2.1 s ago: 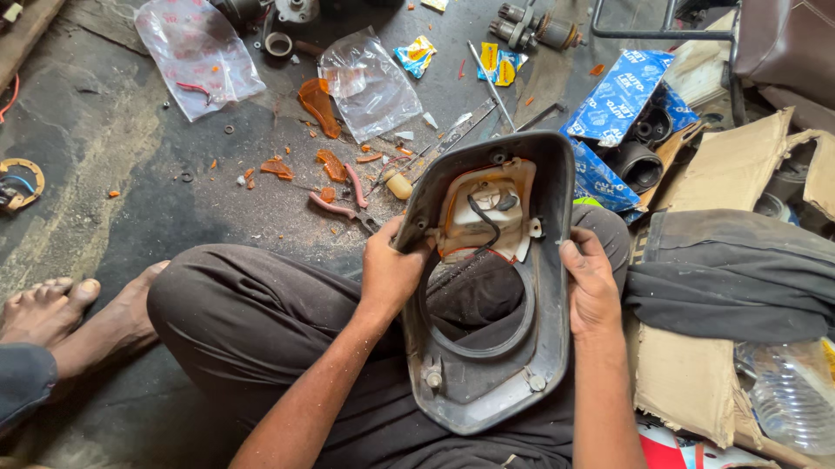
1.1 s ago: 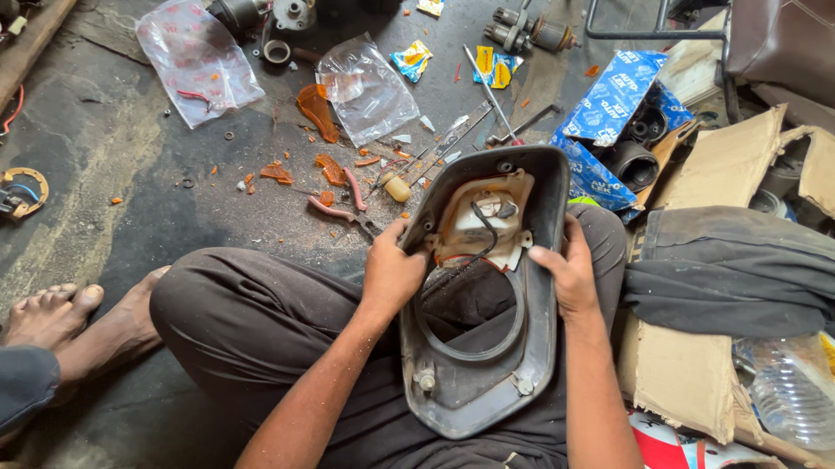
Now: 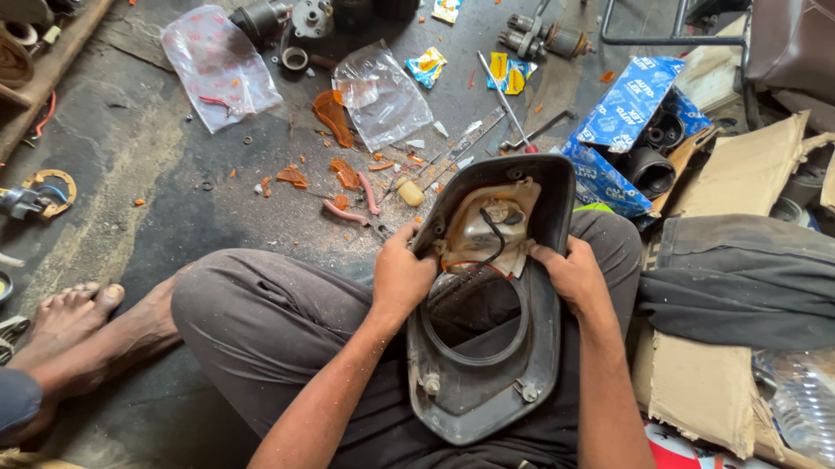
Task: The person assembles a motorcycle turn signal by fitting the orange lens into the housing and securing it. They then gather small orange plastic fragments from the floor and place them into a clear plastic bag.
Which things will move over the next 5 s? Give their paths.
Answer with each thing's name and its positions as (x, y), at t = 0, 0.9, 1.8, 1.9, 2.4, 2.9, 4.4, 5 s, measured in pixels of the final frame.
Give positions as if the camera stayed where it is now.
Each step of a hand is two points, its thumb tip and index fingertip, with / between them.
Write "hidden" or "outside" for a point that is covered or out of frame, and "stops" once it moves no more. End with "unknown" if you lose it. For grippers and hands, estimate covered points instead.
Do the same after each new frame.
black lamp housing with orange turn signal lens: (488, 294) (488, 297) (492, 284) (494, 276) (493, 302) (488, 303) (430, 196) (411, 162)
left hand: (430, 251)/(428, 231) (431, 247)/(427, 229) (530, 251)/(482, 198) (539, 241)/(489, 186) (511, 298)/(500, 236) (480, 314)/(476, 263) (394, 176)/(387, 167) (378, 168)/(370, 158)
right hand: (534, 248)/(530, 245) (533, 247)/(530, 243) (534, 258)/(557, 215) (542, 258)/(567, 207) (513, 301)/(536, 173) (585, 324)/(579, 259) (488, 158)/(448, 109) (437, 228)/(439, 69)

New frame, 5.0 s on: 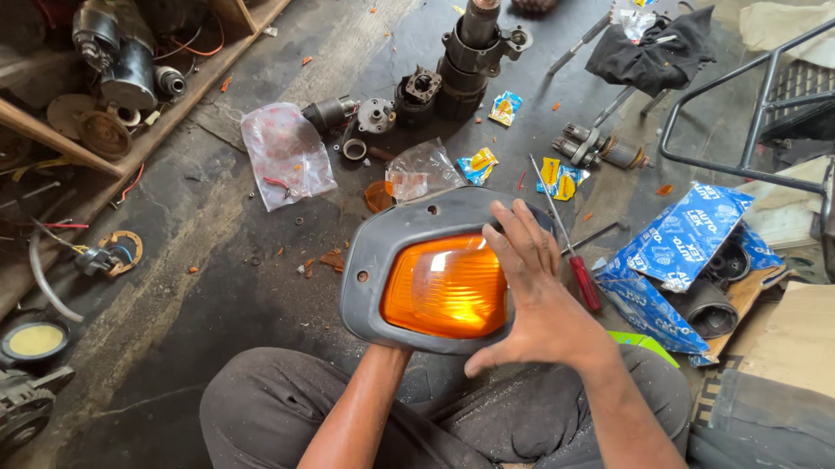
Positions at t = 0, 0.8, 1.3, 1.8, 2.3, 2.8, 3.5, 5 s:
black lamp housing with orange turn signal lens: (450, 276) (442, 277) (450, 276) (450, 274) (450, 276) (448, 277) (445, 278) (354, 282)
left hand: (418, 264)/(411, 247) (418, 261)/(415, 245) (424, 259)/(424, 242) (425, 256)/(427, 240) (423, 257)/(427, 241) (421, 255)/(426, 240) (439, 247)/(455, 227) (333, 267)/(352, 229)
right hand: (469, 375)/(490, 226) (472, 364)/(499, 226) (458, 372)/(490, 241) (457, 363)/(486, 231) (457, 368)/(485, 233) (455, 367)/(483, 236) (454, 361)/(482, 238) (365, 342)/(358, 295)

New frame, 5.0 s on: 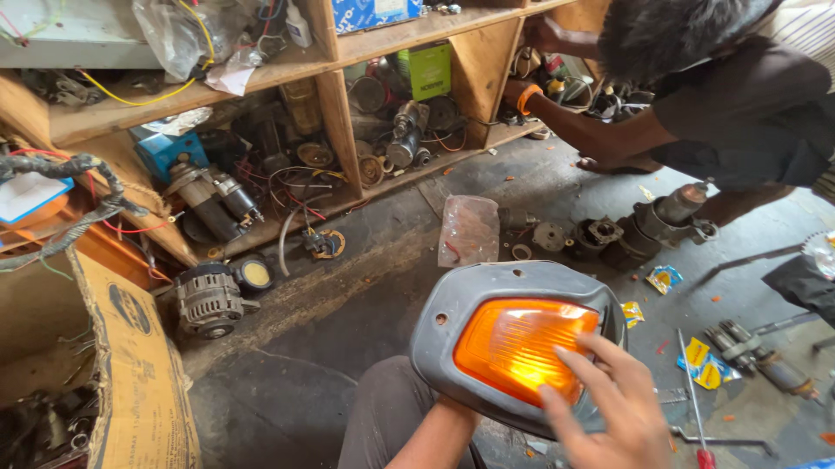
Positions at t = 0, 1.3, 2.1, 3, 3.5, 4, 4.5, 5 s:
black lamp housing with orange turn signal lens: (522, 345) outside outside outside (499, 312) (462, 250) (530, 241) (476, 256)
left hand: (489, 330)/(512, 309) outside outside outside/(565, 466) (502, 269)/(495, 250) (486, 231)/(475, 224) (526, 236)/(518, 224) (470, 239)/(464, 229)
right hand: (545, 388)/(562, 347) outside outside outside outside outside outside outside

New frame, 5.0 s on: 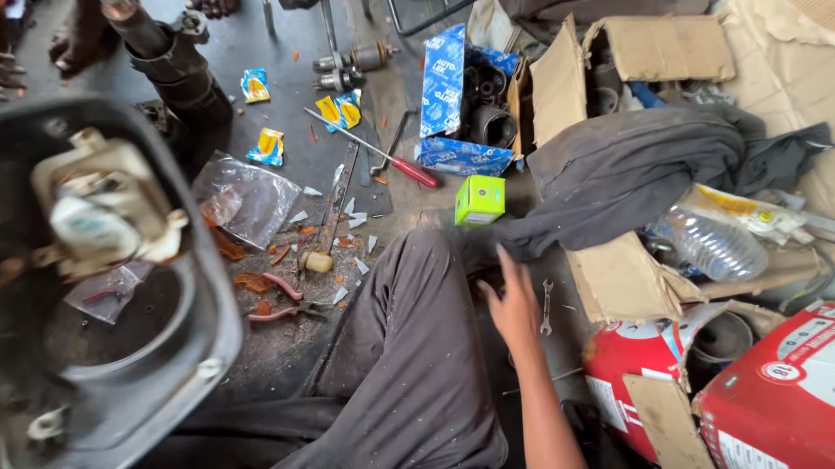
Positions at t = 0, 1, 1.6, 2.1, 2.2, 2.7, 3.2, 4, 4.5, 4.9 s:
black lamp housing with orange turn signal lens: (111, 280) (63, 332) (56, 361) (63, 383) (42, 377) (38, 364) stops
black cloth rag: outside outside outside outside outside (203, 355) (195, 345) (188, 361) stops
hacksaw blade with yellow end: (339, 195) (339, 195) (339, 195) (339, 195) (339, 195) (339, 195) (335, 201) (404, 184) stops
bunch of small white plastic fragments: hidden hidden hidden hidden hidden hidden hidden hidden (371, 249) (322, 275)
left hand: (63, 291)/(49, 289) (27, 325)/(13, 326) (3, 350)/outside (2, 371)/outside outside (189, 342)/(184, 320) (187, 349)/(158, 330) (220, 306)/(192, 286) (281, 265)/(312, 267) (283, 259)/(322, 256)
right hand: (485, 291)/(503, 259) (452, 260)/(461, 246) outside outside outside (332, 214)/(329, 208) (309, 227)/(339, 219) (411, 206)/(418, 195) (363, 258)/(363, 240) (328, 260)/(320, 249)

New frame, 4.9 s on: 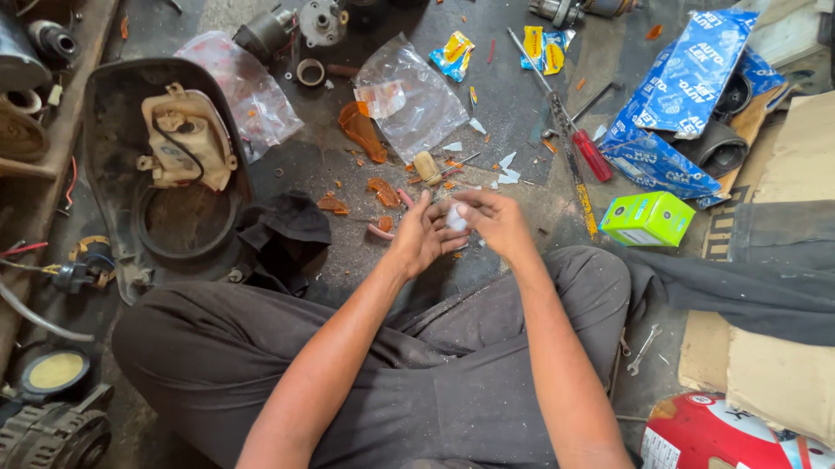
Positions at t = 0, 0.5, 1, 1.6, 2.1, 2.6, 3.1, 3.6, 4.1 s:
bunch of small white plastic fragments: (455, 219) (415, 209) (418, 208) (426, 211) (429, 216) (429, 213) (429, 219) stops
left hand: (427, 185)/(463, 199) (407, 169)/(442, 176) (418, 173)/(447, 184) (417, 175)/(451, 183) (428, 185)/(457, 191) (420, 178)/(454, 183) (422, 178)/(451, 185) (421, 185)/(447, 188) (428, 187)/(455, 194)
right hand: (467, 207)/(464, 191) (455, 234)/(462, 223) (464, 224)/(472, 213) (468, 233)/(468, 221) (512, 192)/(508, 179) (501, 185)/(495, 169) (451, 221)/(439, 200) (474, 201)/(470, 191) (476, 200)/(480, 190)

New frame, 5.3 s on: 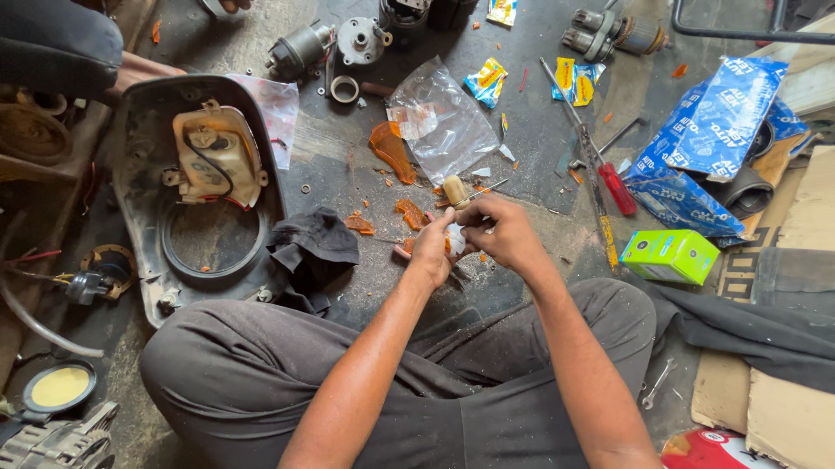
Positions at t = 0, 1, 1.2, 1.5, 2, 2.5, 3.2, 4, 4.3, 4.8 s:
bunch of small white plastic fragments: (454, 238) (450, 236) (452, 234) (450, 233) (434, 232) (454, 245) (385, 204) (411, 216) (414, 211) hidden
clear plastic bag: (442, 121) (442, 121) (442, 121) (442, 121) (442, 121) (442, 121) (442, 121) (442, 121) (448, 125) (516, 215)
left hand: (453, 202)/(473, 205) (447, 199)/(473, 204) (446, 199)/(473, 199) (440, 197)/(472, 201) (431, 188)/(450, 207) (450, 203)/(469, 219) (372, 174)/(394, 180) (393, 179)/(407, 199) (406, 181)/(423, 196) (506, 235)/(512, 245)
right hand: (470, 228)/(467, 217) (486, 171)/(481, 157) (481, 169)/(483, 158) (477, 216)/(477, 198) (552, 254)/(560, 239) (491, 233)/(487, 224) (474, 208)/(475, 202) (488, 174)/(483, 156) (471, 151)/(475, 143) (527, 244)/(538, 247)

